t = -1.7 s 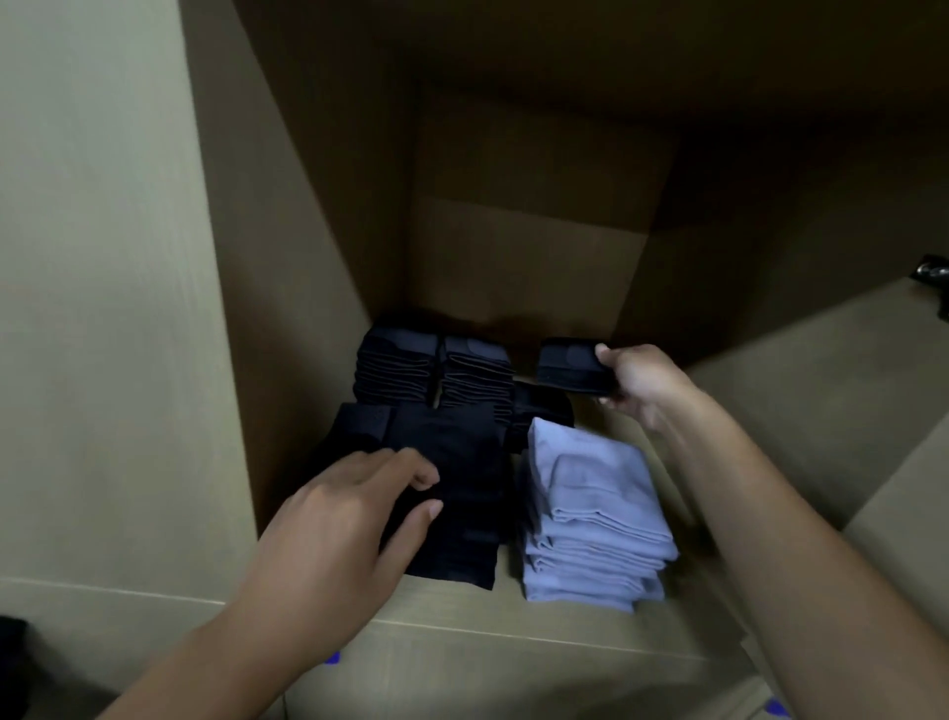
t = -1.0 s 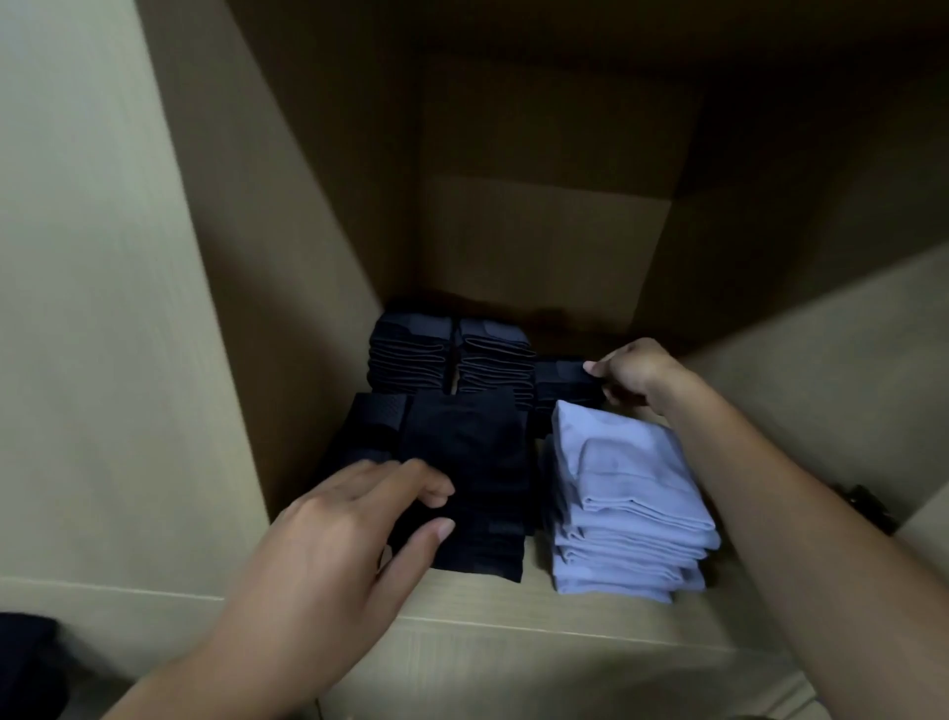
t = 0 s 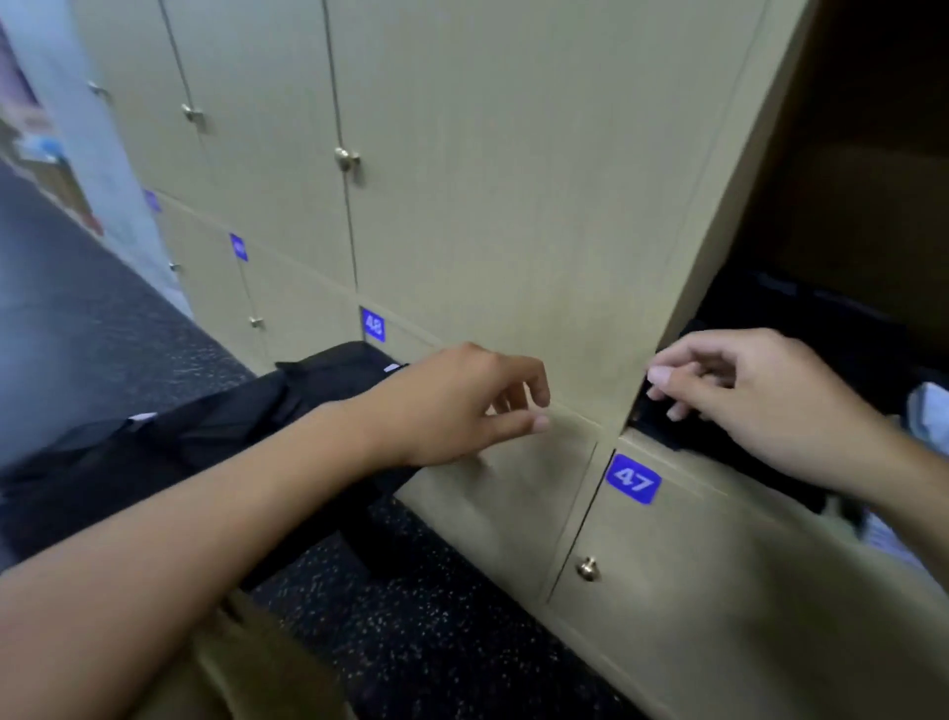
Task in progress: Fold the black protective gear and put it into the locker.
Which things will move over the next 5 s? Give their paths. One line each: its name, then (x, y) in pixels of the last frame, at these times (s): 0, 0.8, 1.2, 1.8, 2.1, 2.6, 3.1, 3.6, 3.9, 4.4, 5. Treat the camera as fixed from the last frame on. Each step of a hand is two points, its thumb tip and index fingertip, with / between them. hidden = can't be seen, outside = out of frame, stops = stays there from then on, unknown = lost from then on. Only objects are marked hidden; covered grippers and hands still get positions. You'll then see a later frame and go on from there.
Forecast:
black protective sleeve: (338, 371) (396, 419) (389, 422) (362, 423) (371, 390) (451, 392) (542, 415) (597, 399) (627, 412) (732, 397) (841, 343)
left hand: (548, 417)/(542, 404) (377, 438)/(369, 409) (376, 407)/(364, 408) (303, 369)/(295, 359) (317, 335)/(309, 317) (443, 371)/(452, 341) (535, 430)/(550, 411) (556, 346)/(550, 350) (587, 362)/(596, 369) (705, 348)/(700, 346) (785, 321)/(782, 303)
right hand: (652, 375)/(646, 387) (486, 455)/(491, 464) (424, 460)/(443, 453) (406, 445)/(412, 448) (438, 403)/(434, 403) (504, 390)/(489, 387) (557, 378)/(528, 394) (652, 397)/(625, 379) (672, 369)/(636, 380) (749, 350)/(735, 367) (889, 336)/(938, 327)

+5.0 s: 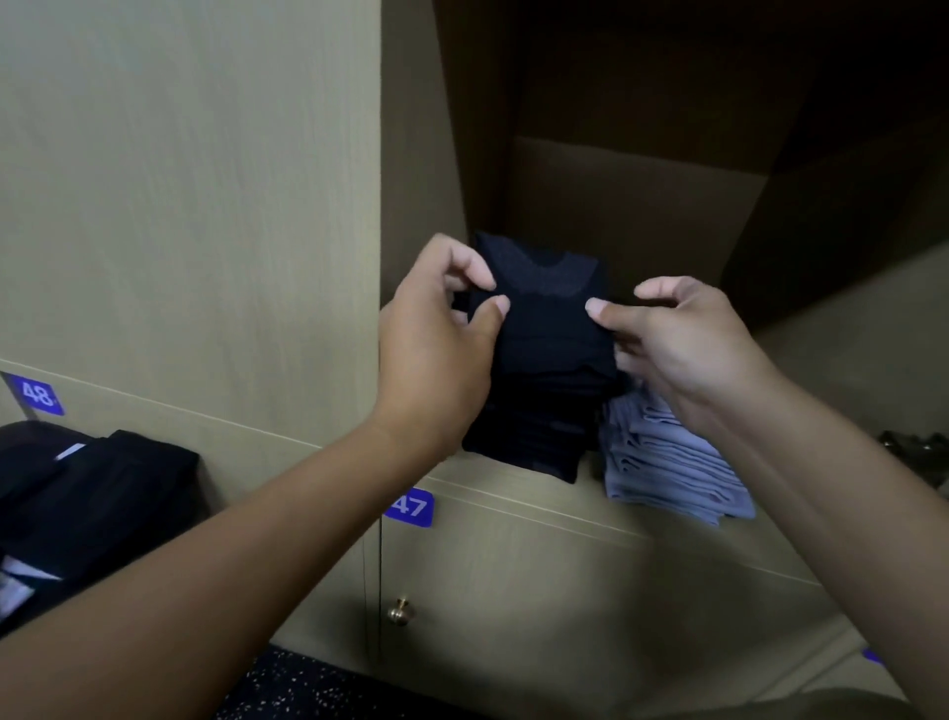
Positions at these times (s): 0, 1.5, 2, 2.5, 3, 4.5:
black protective sleeve: (543, 315) (519, 338) stops
black protective sleeve: (126, 482) (126, 482) (126, 482) (126, 482) (151, 462) (179, 435)
left hand: (500, 300)/(488, 281) (494, 359)/(484, 369) (182, 428)/(176, 431) (122, 538)/(90, 507) (78, 478)/(62, 481) outside/(52, 410)
right hand: (589, 300)/(622, 285) (507, 343)/(497, 337) (335, 473)/(328, 448) (235, 546)/(236, 520) (238, 547)/(239, 521) (192, 423)/(182, 412)

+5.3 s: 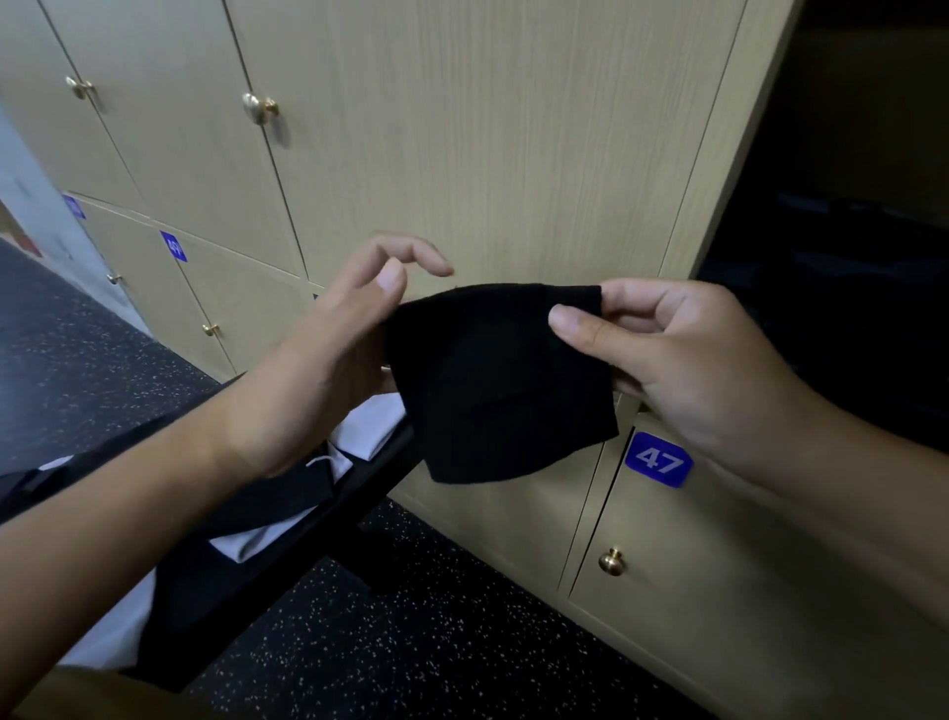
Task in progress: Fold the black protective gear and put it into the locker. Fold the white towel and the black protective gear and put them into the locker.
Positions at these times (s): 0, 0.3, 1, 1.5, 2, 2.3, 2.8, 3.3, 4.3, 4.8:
black protective sleeve: (504, 380) (546, 389) (603, 439) (775, 370) (933, 266) (936, 221) (899, 252) (892, 261) (933, 240) (933, 240)
left hand: (421, 263)/(454, 289) (475, 338)/(443, 350) (600, 339)/(604, 309) (709, 286)/(682, 296) (875, 272)/(909, 225) (861, 230)/(858, 193) (841, 255)/(830, 227) (844, 269)/(825, 232) (708, 322)/(700, 306) (362, 388)/(368, 377)
right hand: (564, 320)/(546, 317) (602, 322)/(587, 322) (647, 397)/(638, 387) (831, 385)/(764, 323) outside outside outside (941, 261)/outside (806, 300)/(797, 314) (549, 405)/(542, 395)

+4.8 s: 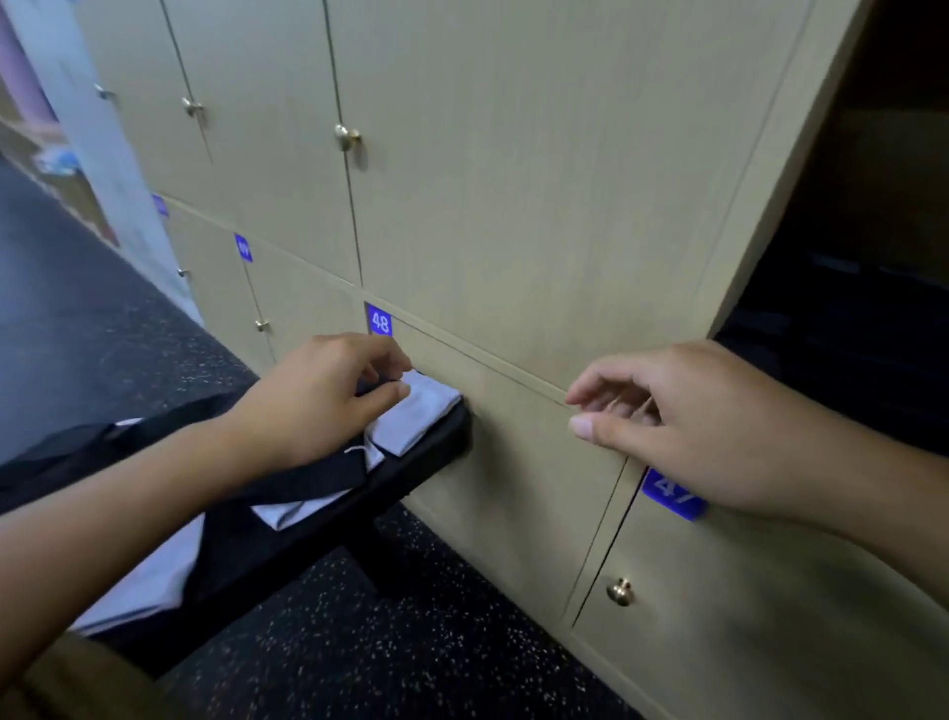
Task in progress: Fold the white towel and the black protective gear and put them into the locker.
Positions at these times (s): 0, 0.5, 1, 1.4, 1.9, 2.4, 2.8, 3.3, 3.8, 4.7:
folded white cloth: (415, 408) (418, 401) (428, 386) (440, 406) (599, 423) (810, 370) (902, 382) outside outside outside
left hand: (402, 386)/(408, 378) (406, 467)/(395, 433) (400, 366)/(390, 370) (449, 314)/(453, 319) (627, 304)/(620, 315) (767, 301)/(737, 318) (916, 276)/(852, 219) outside outside outside
right hand: (571, 413)/(566, 406) (524, 449)/(520, 437) (539, 440)/(533, 429) (506, 424)/(515, 343) (634, 400)/(645, 417) (861, 352)/(845, 337) outside/(940, 335) outside outside outside

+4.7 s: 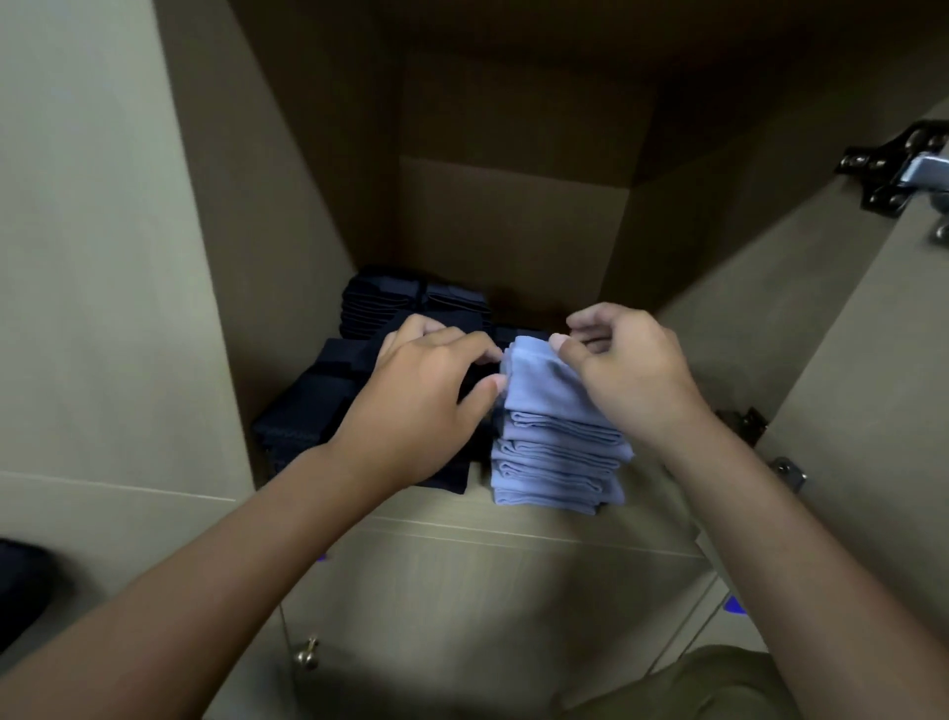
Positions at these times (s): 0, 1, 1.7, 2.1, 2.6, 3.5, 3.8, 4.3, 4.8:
long white cloth sleeve: outside outside outside outside outside outside (19, 626) outside outside
left hand: (499, 374)/(499, 355) outside outside outside outside outside outside outside unknown
right hand: (557, 332)/(566, 321) (68, 615)/(86, 564) outside outside outside outside outside outside outside

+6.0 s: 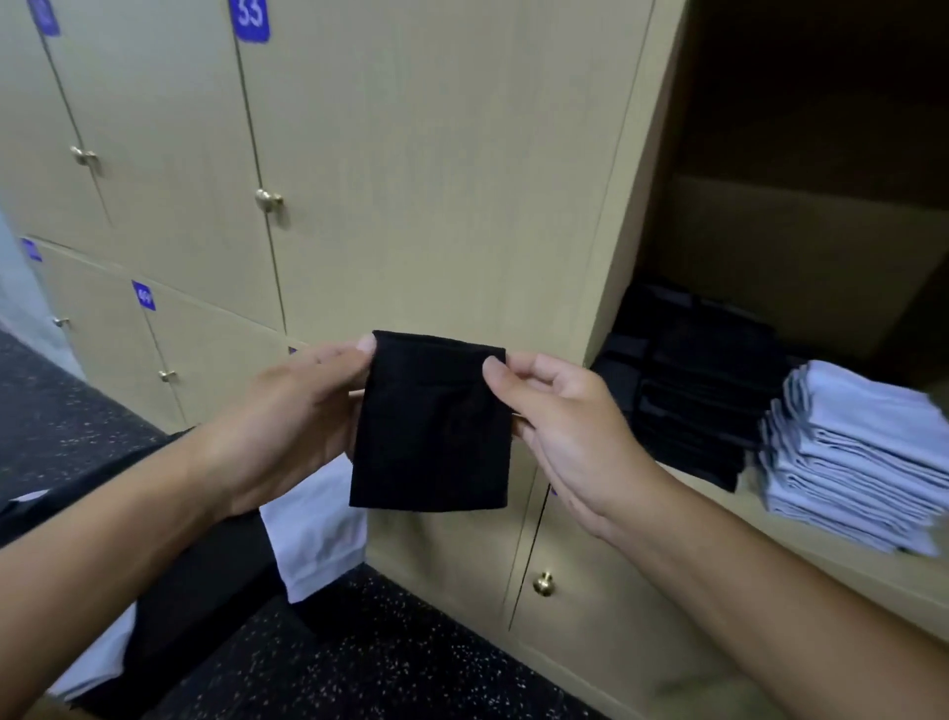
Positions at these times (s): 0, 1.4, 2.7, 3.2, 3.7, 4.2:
black protective sleeve: (433, 423) (741, 359) (720, 334) stops
left hand: (401, 339)/(435, 357) (702, 319)/(698, 332) (677, 341)/(689, 314) (699, 370)/(700, 316) (622, 415)/(620, 405) (385, 464)/(384, 458)
right hand: (489, 370)/(477, 371) (790, 373)/(768, 351) (749, 348)/(768, 327) (755, 340)/(767, 322) (694, 375)/(686, 382) (516, 479)/(510, 456)

